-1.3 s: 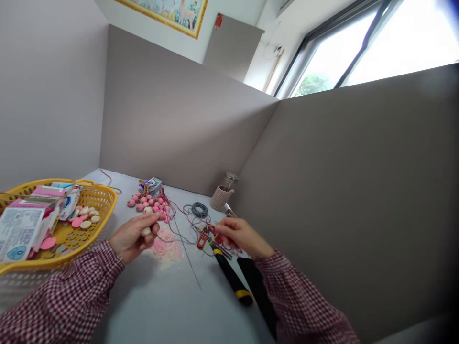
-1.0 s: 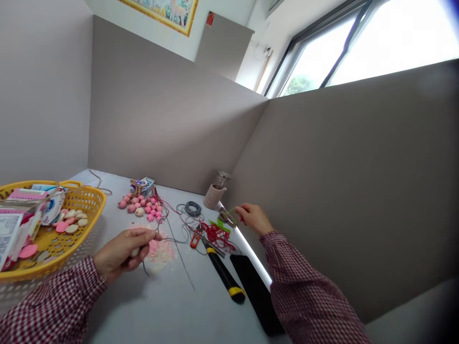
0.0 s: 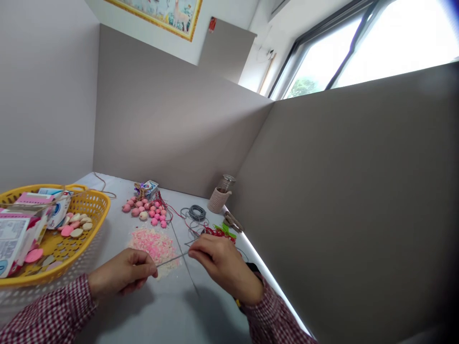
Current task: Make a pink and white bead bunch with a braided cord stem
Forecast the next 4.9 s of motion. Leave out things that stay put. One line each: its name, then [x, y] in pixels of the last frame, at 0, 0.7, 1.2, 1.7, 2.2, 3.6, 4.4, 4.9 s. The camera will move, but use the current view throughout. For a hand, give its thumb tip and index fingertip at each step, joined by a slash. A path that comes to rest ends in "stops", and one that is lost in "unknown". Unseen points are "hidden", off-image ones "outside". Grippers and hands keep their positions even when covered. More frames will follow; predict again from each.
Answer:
white round bead: hidden hidden hidden [143, 247] [149, 252] [153, 250] [151, 249] [149, 243]
thin gray cord: [172, 259] [152, 253] [151, 255] [159, 249] [157, 253] [158, 254] [156, 253] [158, 250]
left hand: [163, 267]/[155, 276] [161, 249]/[146, 267] [157, 255]/[147, 264] [148, 245]/[152, 241] [150, 248]/[159, 241] [157, 255]/[155, 248] [157, 254]/[153, 246] [150, 241]/[152, 238]
right hand: [191, 251]/[188, 258] [155, 259]/[152, 260] [156, 257]/[152, 260] [163, 248]/[163, 255] [162, 254]/[160, 260] [160, 254]/[158, 260] [159, 251]/[158, 257] [163, 249]/[161, 255]

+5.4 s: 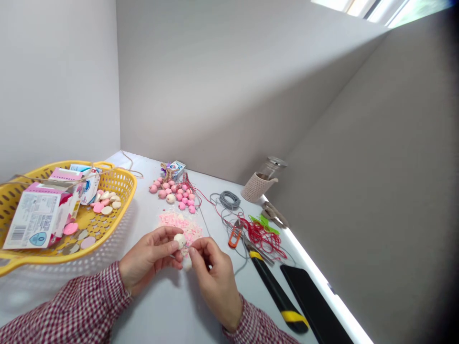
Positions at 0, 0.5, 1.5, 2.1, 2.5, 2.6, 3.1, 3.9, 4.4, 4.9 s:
left hand: [184, 243]/[183, 234] [189, 252]/[184, 239] [186, 245]/[183, 238] [187, 246]/[183, 238] [189, 250]/[183, 239] [190, 251]/[184, 240] [189, 248]/[181, 239] [188, 250]/[180, 240] [186, 243]/[179, 238] [187, 244]/[181, 241]
right hand: [192, 247]/[192, 255] [191, 252]/[188, 257] [189, 250]/[187, 251] [192, 249]/[187, 255] [192, 247]/[189, 256] [192, 248]/[188, 257] [190, 247]/[189, 252] [189, 246]/[188, 250] [188, 247]/[188, 247] [195, 246]/[190, 253]

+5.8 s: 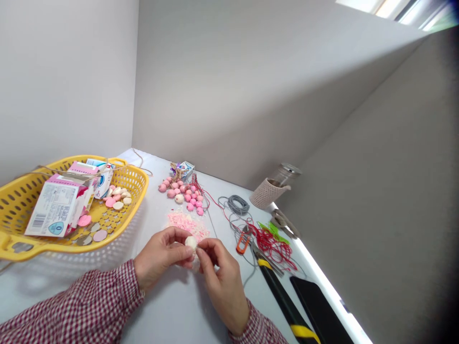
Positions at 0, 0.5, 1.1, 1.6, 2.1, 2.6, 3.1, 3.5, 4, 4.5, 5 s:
white round bead: [191, 244] [191, 245] [191, 245] [191, 243] [193, 247] [195, 246] [200, 246] [201, 246] [197, 254] [224, 236] [219, 223]
thin gray cord: [196, 248] [198, 248] [198, 249] [197, 249] [193, 248] [189, 246] [186, 232] [185, 249] [189, 252] [201, 234] [196, 225]
left hand: [199, 249]/[192, 241] [201, 253]/[191, 241] [200, 251]/[191, 242] [201, 251]/[191, 241] [197, 255]/[190, 244] [189, 247]/[190, 252] [173, 215]/[173, 222] [181, 220]/[175, 231] [195, 253]/[189, 251] [187, 229]/[183, 226] [180, 223]/[178, 222]
right hand: [201, 249]/[198, 251] [200, 248]/[197, 254] [203, 248]/[199, 256] [200, 248]/[198, 254] [198, 248]/[194, 243] [196, 250]/[196, 242] [203, 245]/[200, 241] [204, 251]/[200, 240] [200, 263]/[196, 245] [226, 239]/[223, 230] [231, 219]/[225, 217]

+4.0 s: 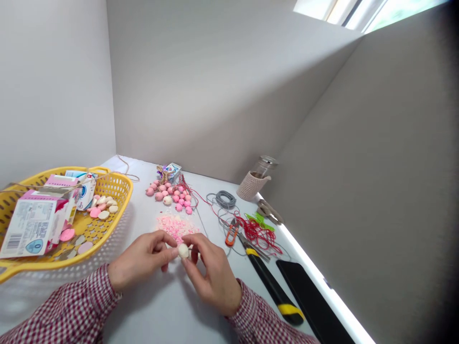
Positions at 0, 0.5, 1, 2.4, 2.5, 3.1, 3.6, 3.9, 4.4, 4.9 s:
white round bead: [183, 251] [208, 230] [205, 219] [203, 230] [198, 240] [178, 246] [172, 241] [171, 239] [178, 247] [184, 243]
thin gray cord: [175, 250] [186, 231] [182, 223] [188, 231] [185, 244] [190, 242] [199, 231] [196, 247] [193, 223] [175, 246]
left hand: [181, 250]/[177, 249] [169, 228]/[168, 226] [163, 223]/[163, 222] [172, 228]/[173, 227] [178, 235]/[179, 236] [182, 253]/[183, 242] [177, 246]/[175, 236] [175, 245]/[172, 220] [176, 253]/[181, 220] [177, 249]/[183, 242]
right hand: [186, 259]/[181, 243] [210, 233]/[207, 225] [216, 213]/[210, 213] [212, 226]/[205, 225] [206, 235]/[198, 231] [204, 242]/[196, 234] [237, 217]/[233, 213] [235, 221]/[228, 209] [179, 248]/[175, 251] [184, 241]/[181, 244]

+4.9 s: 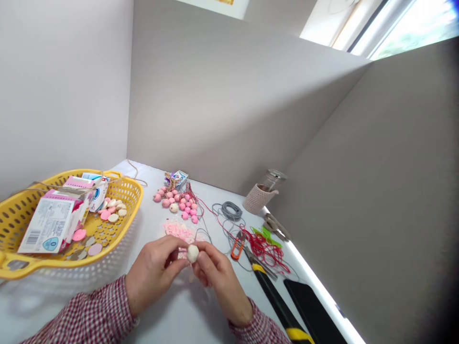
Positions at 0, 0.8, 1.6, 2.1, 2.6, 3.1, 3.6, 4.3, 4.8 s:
white round bead: [192, 253] [220, 245] [173, 267] [164, 252] [156, 236] [165, 229] hidden hidden hidden
thin gray cord: [184, 255] [189, 250] [194, 252] [194, 245] [156, 276] [155, 265] [183, 239] [196, 250] [194, 252]
orange thread snips: [237, 247] [237, 247] [237, 247] [237, 247] [254, 250] [344, 284] [210, 270] [198, 269] [197, 273]
left hand: [184, 259]/[190, 252] [155, 235]/[166, 216] [185, 253]/[181, 269] [186, 247]/[177, 260] [167, 219]/[169, 233] [180, 210]/[178, 224] [180, 236]/[178, 249] [193, 253]/[186, 270] unknown
right hand: [193, 251]/[188, 254] [211, 246]/[214, 237] [210, 246]/[208, 249] [256, 260]/[255, 264] [251, 253]/[251, 250] [329, 292]/[316, 273] [211, 252]/[202, 276] [200, 264]/[194, 288] [202, 263]/[193, 291]

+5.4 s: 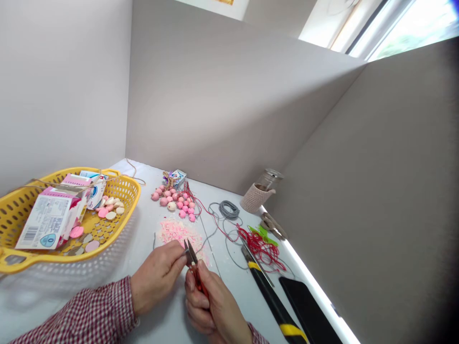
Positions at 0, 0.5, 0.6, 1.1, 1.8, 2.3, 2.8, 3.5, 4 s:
white round bead: hidden hidden hidden [171, 249] hidden hidden hidden [171, 261] [169, 264]
thin gray cord: [186, 250] [188, 250] [187, 249] [173, 236] [187, 251] [192, 261] [184, 258] [185, 259] [188, 265]
orange thread snips: [194, 265] [213, 256] [210, 253] [256, 234] [247, 237] stops
left hand: [188, 255]/[187, 271] [190, 254]/[192, 270] [192, 254]/[194, 271] [182, 253]/[181, 245] [186, 252]/[180, 263] [192, 264]/[189, 285] [181, 256]/[174, 270] [185, 260]/[185, 266] [188, 267]/[183, 273]
right hand: [202, 256]/[190, 285] [214, 250]/[201, 264] [201, 259]/[193, 260] [255, 235]/[261, 234] [194, 249]/[194, 264] [194, 250]/[185, 250] [191, 259]/[185, 267] [187, 262]/[191, 267] [185, 267]/[193, 271]

